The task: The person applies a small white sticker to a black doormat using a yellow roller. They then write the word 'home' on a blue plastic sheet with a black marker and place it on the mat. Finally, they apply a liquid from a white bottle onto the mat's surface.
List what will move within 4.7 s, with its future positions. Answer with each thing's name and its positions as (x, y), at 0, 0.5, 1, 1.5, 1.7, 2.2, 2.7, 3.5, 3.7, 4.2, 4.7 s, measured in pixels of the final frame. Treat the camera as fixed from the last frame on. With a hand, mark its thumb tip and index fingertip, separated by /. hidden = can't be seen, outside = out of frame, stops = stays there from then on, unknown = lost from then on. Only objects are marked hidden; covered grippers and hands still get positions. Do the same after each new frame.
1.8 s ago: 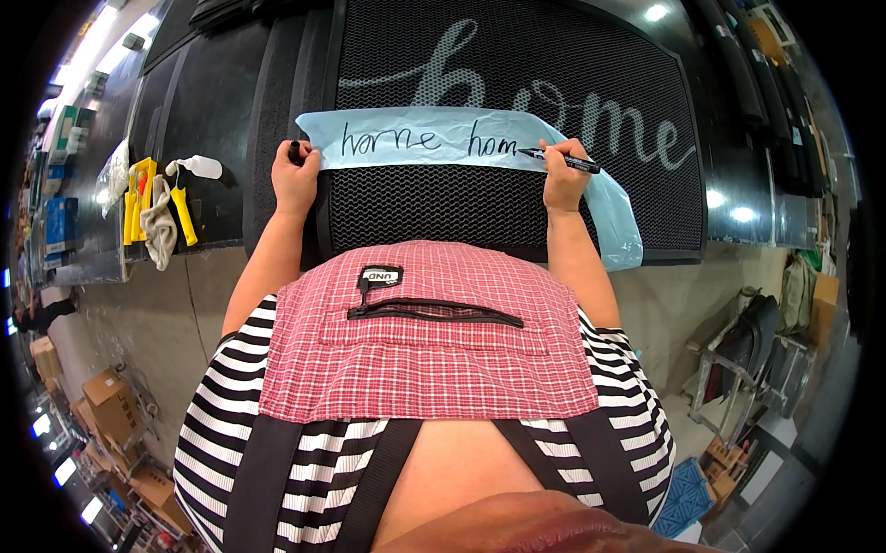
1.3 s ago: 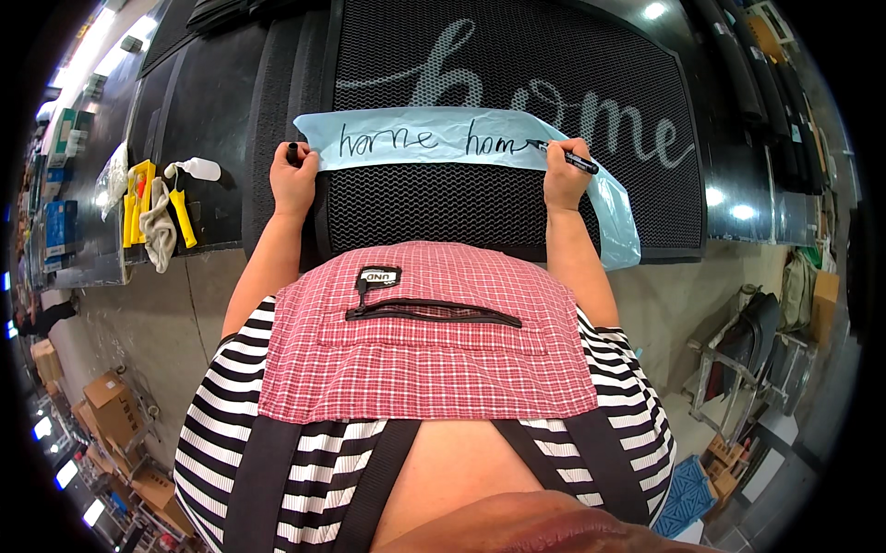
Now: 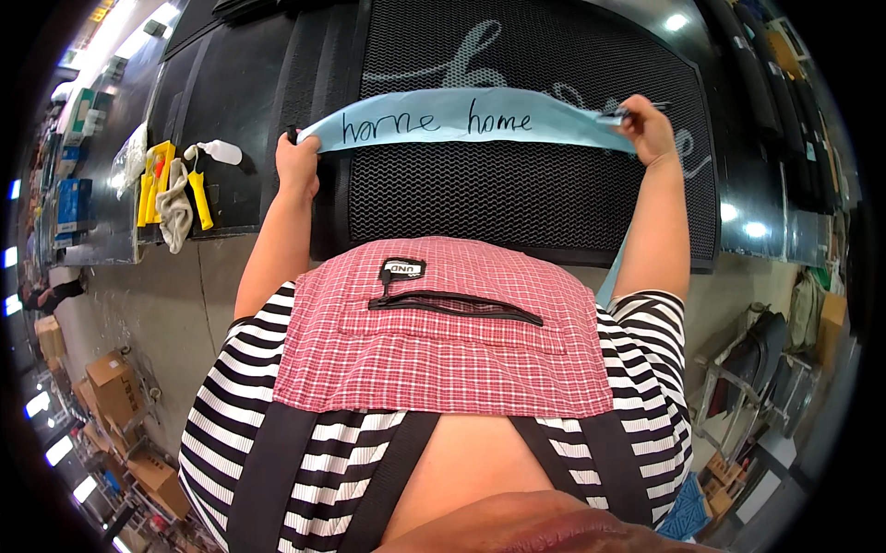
black marker: (630, 112) (481, 78) (458, 82) (462, 72) (469, 69) (483, 52) (488, 51) (508, 126) (537, 137) (558, 159) (668, 267)
black marker cap: (292, 135) (265, 108) (434, 93) (427, 121) (413, 138) (240, 298) (267, 241) (356, 108) (336, 106) (328, 120) (338, 122)
long blank blue plastic strip: (612, 276) (650, 167) (647, 153) (645, 170) (639, 168) hidden hidden (539, 234) (546, 233) (561, 239) (621, 271)
blue plastic piece marked 'home': (515, 116) (472, 112) (517, 112) (489, 128) (487, 125) (485, 120) (459, 116) (440, 145) (435, 140) (420, 152) (440, 156)
blue plastic scrap marked 'horne': (382, 122) (376, 124) (345, 142) (344, 129) (359, 118) (273, 331) (260, 257) hidden hidden hidden hidden
left hand: (313, 135)/(305, 133) (305, 111)/(282, 106) (432, 105)/(428, 99) (425, 120)/(430, 115) (421, 137)/(414, 137) (263, 312)/(252, 308) (228, 260)/(231, 263) (395, 122)/(375, 115) (374, 118)/(354, 114) (356, 132)/(340, 127) (381, 127)/(360, 125)
right hand: (626, 103)/(625, 108) (469, 81)/(463, 62) (447, 92)/(444, 71) (446, 89)/(444, 70) (449, 82)/(451, 63) (460, 70)/(464, 51) (467, 61)/(477, 39) (476, 146)/(493, 106) (520, 156)/(528, 121) (554, 184)/(552, 138) (652, 268)/(671, 242)

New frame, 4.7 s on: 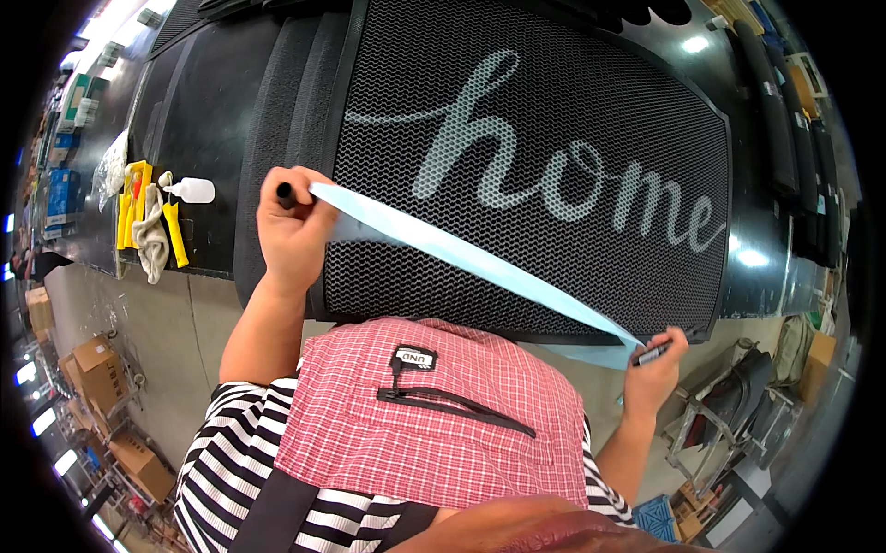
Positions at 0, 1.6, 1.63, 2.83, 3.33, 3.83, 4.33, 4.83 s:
black marker: (653, 353) (523, 155) (523, 155) (520, 148) (518, 188) (520, 207) (525, 195) (532, 205)
black marker cap: (285, 195) (330, 249) (329, 249) (331, 241) (323, 200) (295, 195) (407, 170) (395, 212)
long blank blue plastic strip: (602, 353) (643, 254) (643, 254) (649, 251) (649, 288) (627, 296) (632, 277) (619, 302)
blue plastic piece marked 'home': (408, 229) (421, 303) (420, 304) (435, 268) (436, 235) (415, 218) (428, 213) (370, 194)
left hand: (337, 197)/(311, 201) (356, 237)/(337, 236) (356, 237)/(337, 236) (357, 230)/(340, 232) (359, 208)/(336, 209) (336, 204)/(312, 204) (405, 188)/(403, 161) (498, 211)/(502, 207)
right hand: (637, 349)/(663, 327) (525, 163)/(507, 147) (525, 163)/(507, 148) (522, 159)/(510, 140) (501, 202)/(504, 173) (508, 210)/(513, 190) (510, 196)/(515, 177) (520, 203)/(520, 184)

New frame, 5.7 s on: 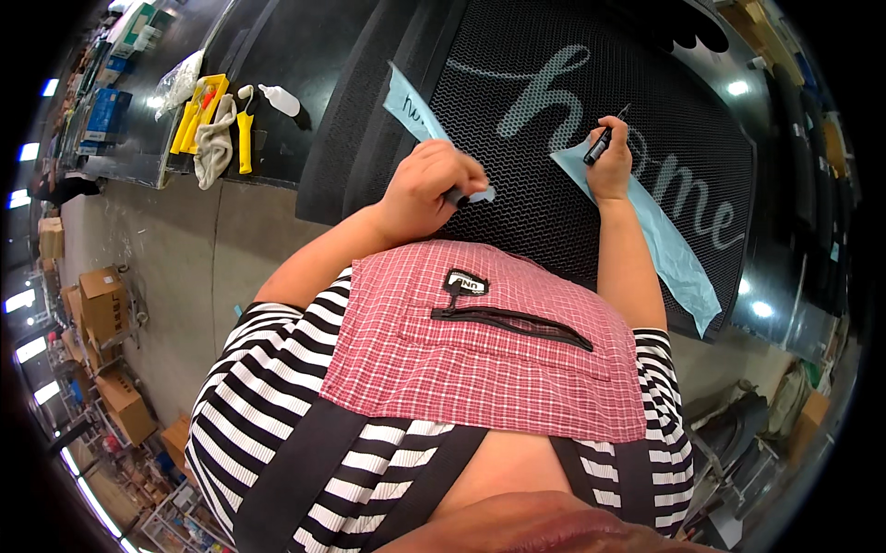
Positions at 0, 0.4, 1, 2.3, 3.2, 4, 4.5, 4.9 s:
black marker: (604, 140) (642, 153) (626, 181) (250, 122) (259, 120) stops
black marker cap: (455, 196) (563, 102) (573, 157) hidden hidden hidden hidden hidden
long blank blue plastic strip: (656, 238) (659, 235) (671, 254) (671, 254) (655, 239) (640, 250) (659, 191) (498, 164)
blue plastic piece marked 'home': (419, 118) (450, 112) (466, 118) (466, 118) (432, 83) (447, 101) (393, 134) (393, 134)
left hand: (487, 183)/(473, 189) (572, 122)/(577, 92) (570, 172)/(558, 156) (258, 142)/(243, 152) (373, 93)/(360, 78) (389, 100)/(379, 89) (454, 205)/(464, 133) (442, 214)/(448, 211)
right hand: (595, 133)/(601, 123) (626, 142)/(634, 128) (621, 165)/(599, 157) (668, 225)/(676, 211) (612, 219)/(641, 186) (638, 260)/(634, 238) (657, 208)/(647, 176) (579, 131)/(549, 107)

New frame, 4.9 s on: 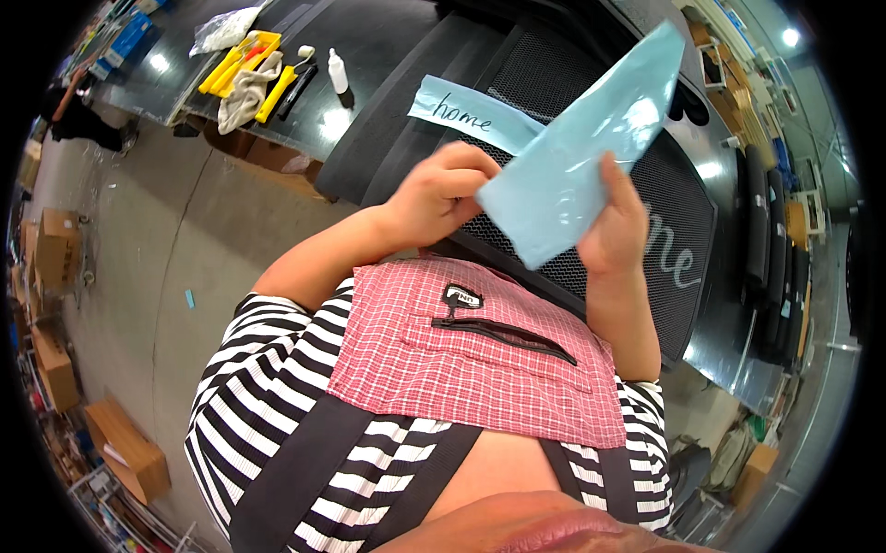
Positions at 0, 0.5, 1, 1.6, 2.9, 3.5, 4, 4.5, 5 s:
long blank blue plastic strip: (584, 149) (522, 216) (362, 100) (178, 81) (195, 91) (193, 104) stops
blue plastic piece marked 'home': (472, 115) (472, 115) (472, 115) (472, 115) (472, 115) (448, 86) (391, 45) (375, 30) (375, 30)
left hand: (483, 203)/(493, 200) (415, 243)/(406, 253) (327, 199)/(284, 209) (174, 121)/(167, 120) (197, 101)/(195, 104) (426, 109)/(435, 109) (394, 80)/(380, 75) (376, 107)/(378, 100) (300, 98)/(298, 93)
right hand: (606, 157)/(582, 138) (532, 210)/(521, 185) (407, 122)/(407, 88) (235, 94)/(242, 82) (351, 115)/(352, 112) (578, 280)/(577, 279) (565, 261)/(563, 255) (533, 234)/(530, 228) (516, 224)/(514, 219)

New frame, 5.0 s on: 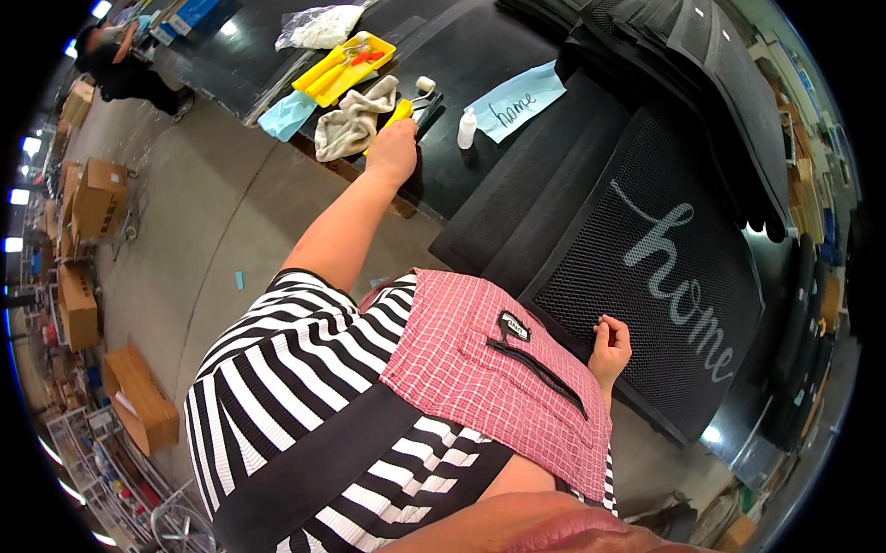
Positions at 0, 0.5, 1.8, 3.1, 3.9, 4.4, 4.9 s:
black marker: (426, 116) (508, 97) (490, 87) stops
black 'home' doormat: (664, 283) (664, 283) (664, 283) (766, 328) (684, 314) (682, 327) (677, 320)
left hand: (416, 137)/(415, 130) (486, 104)/(482, 91) (542, 171)/(548, 170) unknown
right hand: (604, 325)/(603, 320) (590, 331)/(591, 326) (657, 418)/(658, 424) unknown

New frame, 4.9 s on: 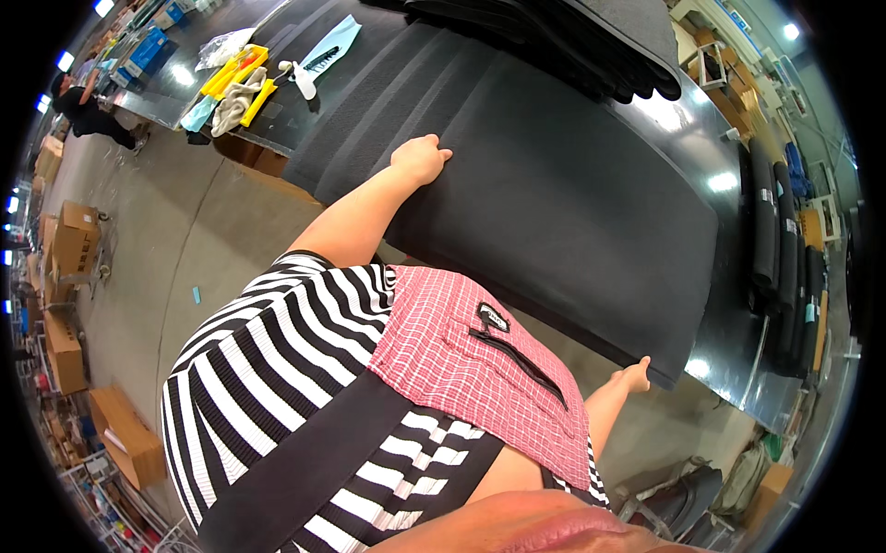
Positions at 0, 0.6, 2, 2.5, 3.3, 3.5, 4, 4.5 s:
black 'home' doormat: (568, 218) (583, 220) (719, 208) stops
small white squeeze bottle: (305, 83) (305, 83) (305, 83) (509, 117) (542, 145) (539, 150) (532, 161) (542, 167)
left hand: (450, 152)/(431, 152) (472, 160)/(450, 155) unknown
right hand: (648, 356)/(645, 378) (653, 354)/(649, 368) (540, 154)/(549, 133) (493, 121)/(495, 112) (531, 143)/(537, 116) (528, 149)/(535, 119) (524, 162)/(528, 130) (515, 172)/(522, 140)

